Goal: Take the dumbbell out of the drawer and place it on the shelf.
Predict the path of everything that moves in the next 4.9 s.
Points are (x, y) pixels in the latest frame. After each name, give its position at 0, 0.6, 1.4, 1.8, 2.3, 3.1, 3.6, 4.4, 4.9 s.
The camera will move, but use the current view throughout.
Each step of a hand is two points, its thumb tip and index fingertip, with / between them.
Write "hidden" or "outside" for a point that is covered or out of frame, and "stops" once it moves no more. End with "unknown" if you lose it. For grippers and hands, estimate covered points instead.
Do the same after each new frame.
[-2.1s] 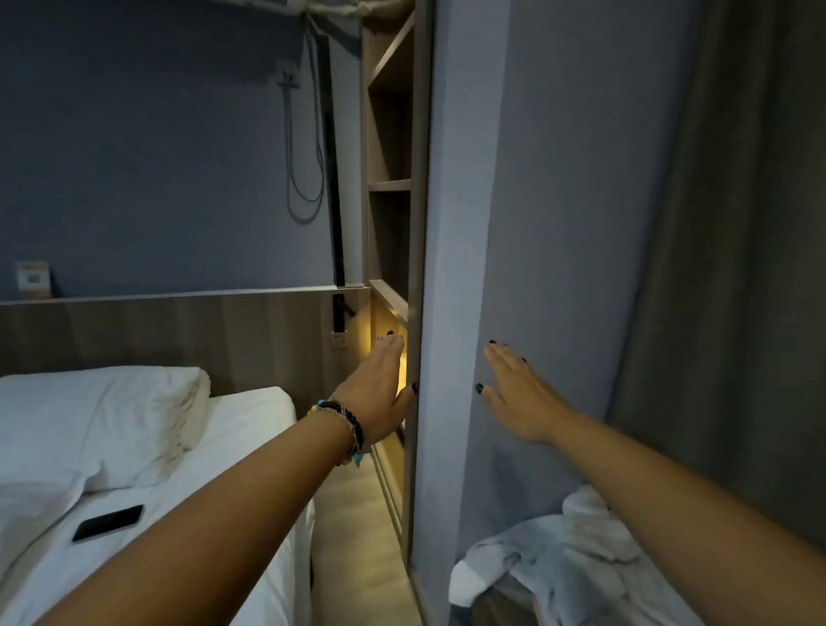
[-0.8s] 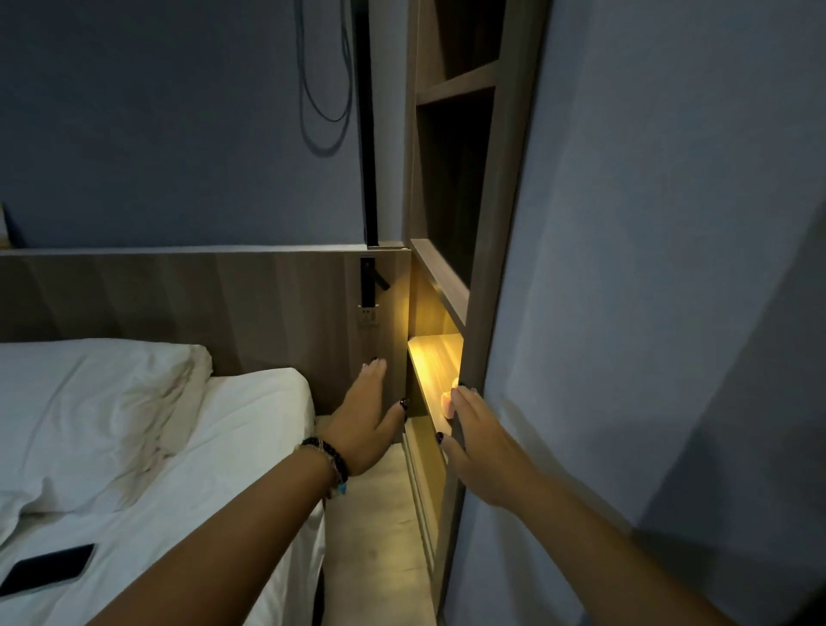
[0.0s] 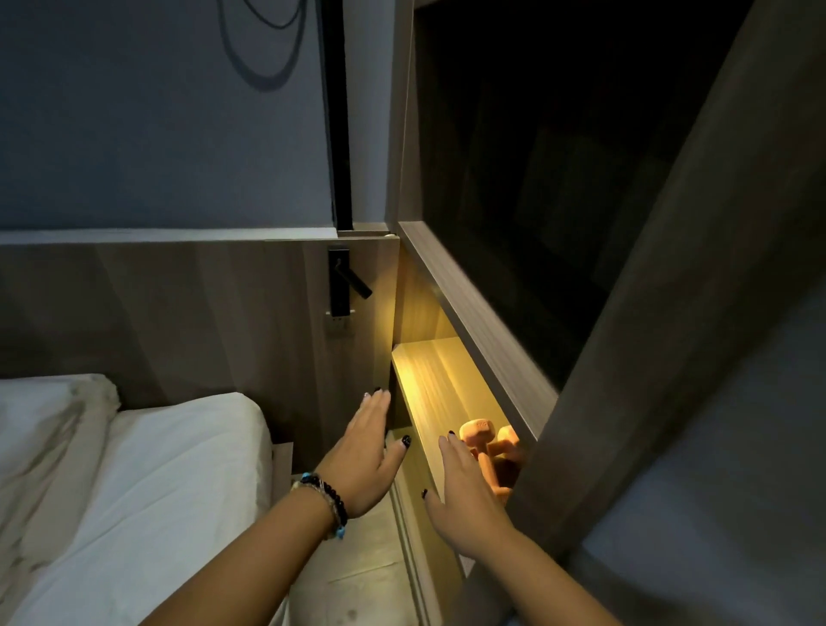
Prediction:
peach dumbbell: (497, 452) (497, 452) (497, 452) (497, 452) (497, 452) (487, 468) (513, 486) (514, 488) (478, 483)
peach dumbbell: hidden hidden (498, 460) (498, 460) (498, 460) (498, 460) (494, 463) (484, 448) (449, 416)
left hand: (404, 435)/(387, 384) (395, 355)/(392, 322) (414, 359)/(418, 335) (418, 381)/(430, 358) (373, 404)/(392, 377) (429, 457)/(445, 404) (458, 476)/(471, 421) (446, 462)/(457, 439) (415, 424)/(428, 406)
right hand: (422, 484)/(437, 426) (413, 392)/(435, 360) (418, 382)/(436, 361) (428, 394)/(452, 374) (382, 429)/(409, 411) (448, 472)/(483, 463) (485, 493)/(502, 486) (480, 466)/(488, 480) (447, 463)/(455, 472)

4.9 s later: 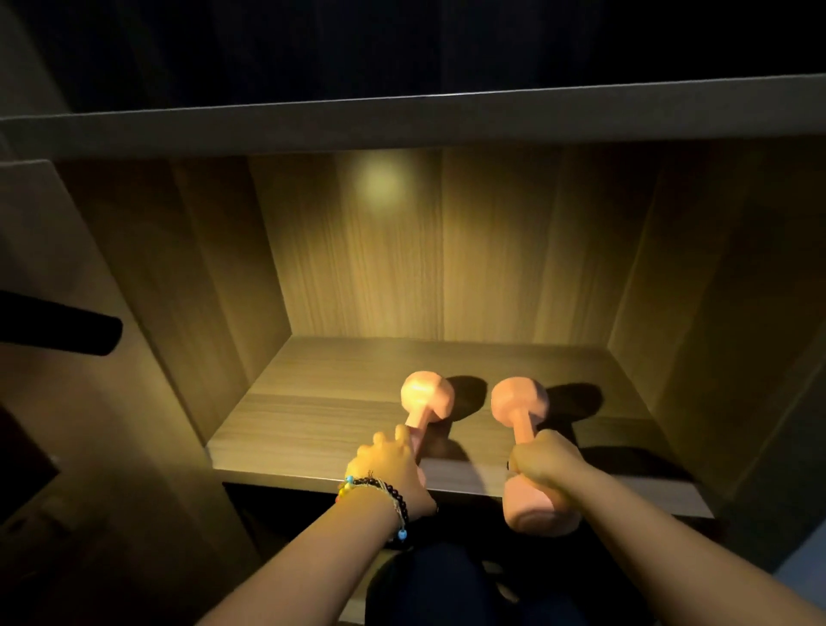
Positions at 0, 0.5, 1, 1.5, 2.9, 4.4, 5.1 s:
peach dumbbell: (527, 447) (498, 441) (427, 410) (397, 385) (388, 386) (325, 343) (318, 352)
peach dumbbell: (416, 430) (355, 416) (299, 396) (287, 363) (284, 346) stops
left hand: (421, 485)/(400, 443) (353, 398)/(349, 413) (315, 436)/(298, 395) (291, 407)/(281, 387) (419, 437)/(403, 388) (317, 377)/(312, 341) (346, 377)/(317, 330)
right hand: (514, 462)/(525, 460) (485, 464)/(495, 457) (414, 414)/(432, 395) (355, 404)/(380, 380) (450, 437)/(464, 439) (364, 419)/(384, 363) (395, 390)/(414, 337)

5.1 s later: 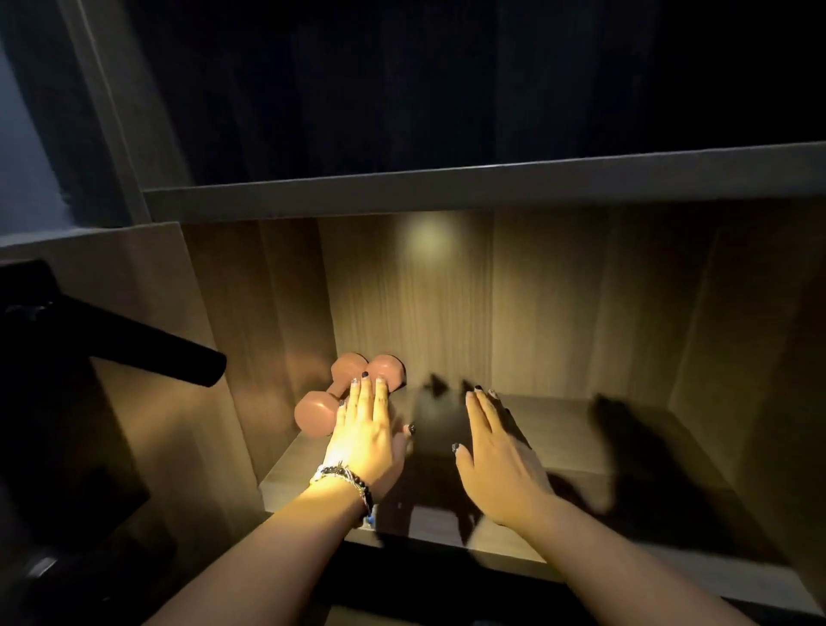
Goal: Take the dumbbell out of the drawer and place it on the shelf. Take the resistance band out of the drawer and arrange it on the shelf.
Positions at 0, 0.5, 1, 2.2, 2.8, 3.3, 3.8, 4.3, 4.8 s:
left hand: (404, 421)/(376, 373) (483, 475)/(437, 383) (599, 521)/(536, 392) outside unknown
right hand: (453, 437)/(472, 383) (528, 457)/(550, 376) (709, 555)/(732, 423) outside unknown

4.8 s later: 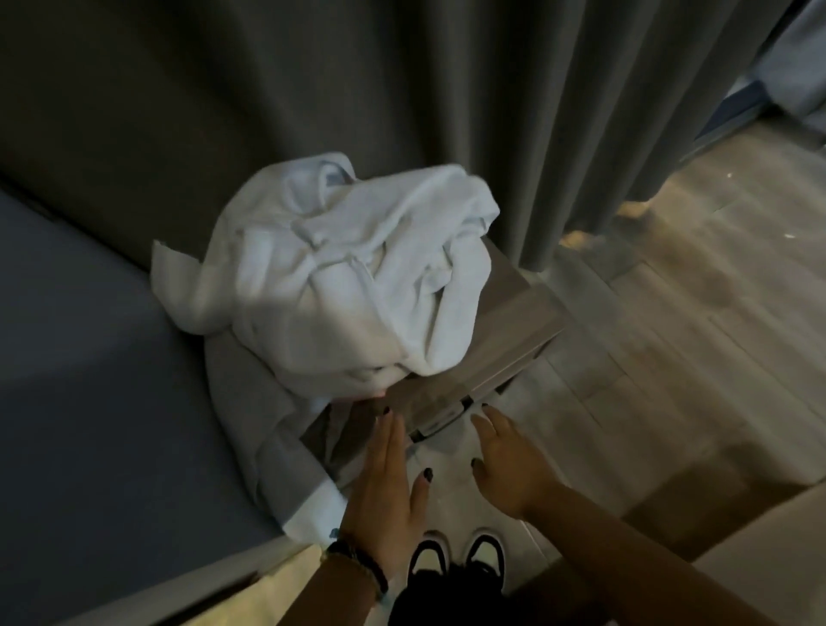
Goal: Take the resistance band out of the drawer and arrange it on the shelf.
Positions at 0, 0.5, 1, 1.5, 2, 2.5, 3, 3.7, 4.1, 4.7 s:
wooden drawer with black handle: (443, 413) (443, 413) (442, 422) (475, 467) (497, 496) (534, 507) (540, 510) (511, 533) stops
pink jump rope with gray band: hidden hidden hidden (485, 440) (485, 440) (508, 448) (509, 441) (520, 479) (451, 525) (409, 513)
left hand: (424, 465)/(392, 410) (400, 482)/(402, 434) (399, 473)/(401, 425) (413, 528)/(417, 499) (455, 502)/(450, 470) (482, 475)/(493, 431) (496, 470)/(491, 449) (459, 454)/(468, 463) (405, 453)/(418, 469) (399, 493)/(398, 464)
right hand: (472, 453)/(474, 399) (435, 453)/(435, 417) (449, 466)/(438, 424) (459, 492)/(457, 465) (501, 514)/(491, 493) (543, 510)/(538, 480) (544, 505)/(532, 474) (464, 524)/(491, 449) (423, 517)/(430, 473) (434, 476)/(427, 478)

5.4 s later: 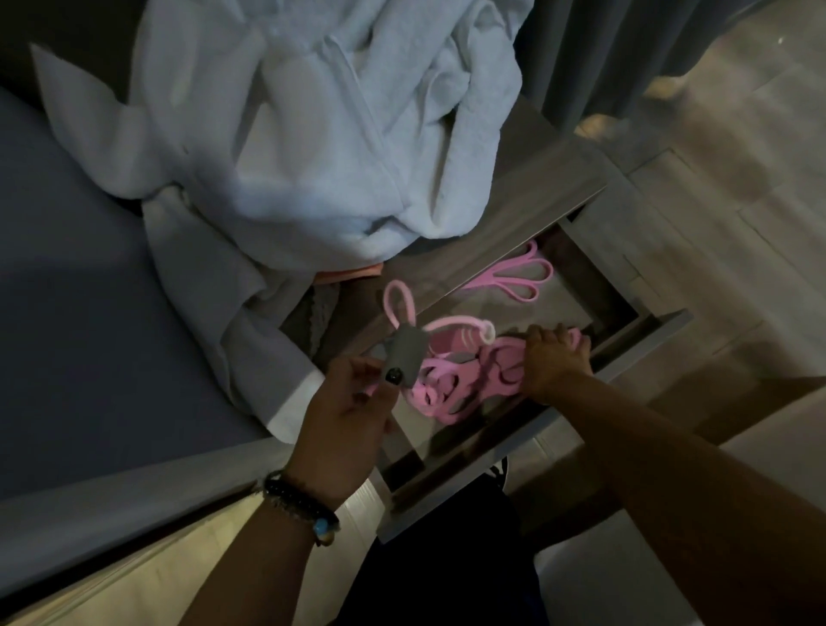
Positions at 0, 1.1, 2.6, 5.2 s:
pink figure-eight resistance band: (512, 361) outside hidden outside

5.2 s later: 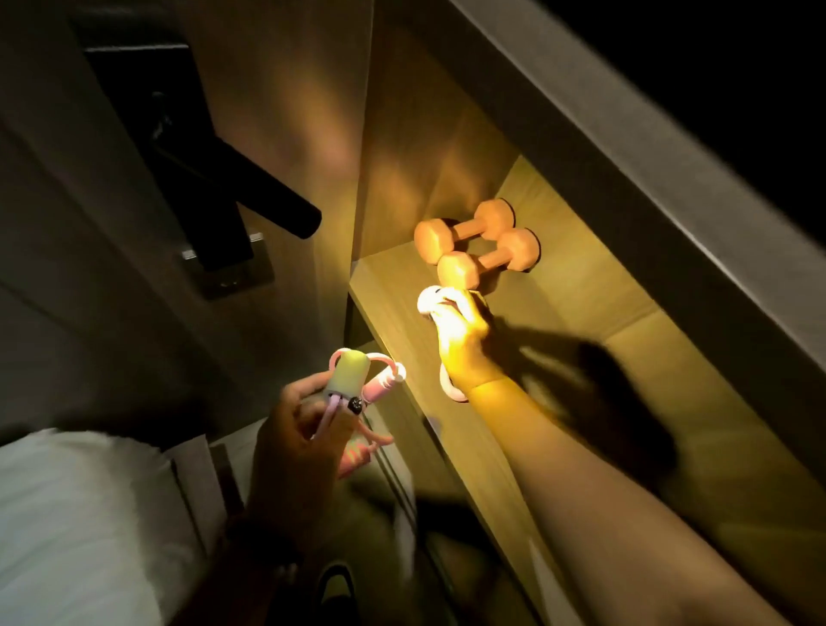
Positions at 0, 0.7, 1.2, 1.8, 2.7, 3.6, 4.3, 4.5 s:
pink jump rope with gray band: (354, 390) (356, 350) (458, 324) (522, 349) (581, 414) (581, 414) hidden hidden
pink figure-eight resistance band: (447, 342) (429, 327) (432, 334) (432, 334) (432, 334) (432, 334) hidden hidden
left hand: (350, 406)/(341, 383) (356, 374)/(347, 337) (414, 351)/(420, 318) (390, 355)/(390, 320) unknown
right hand: (460, 337)/(469, 326) (425, 335)/(420, 324) (470, 313)/(501, 289) (507, 370)/(497, 314) outside unknown

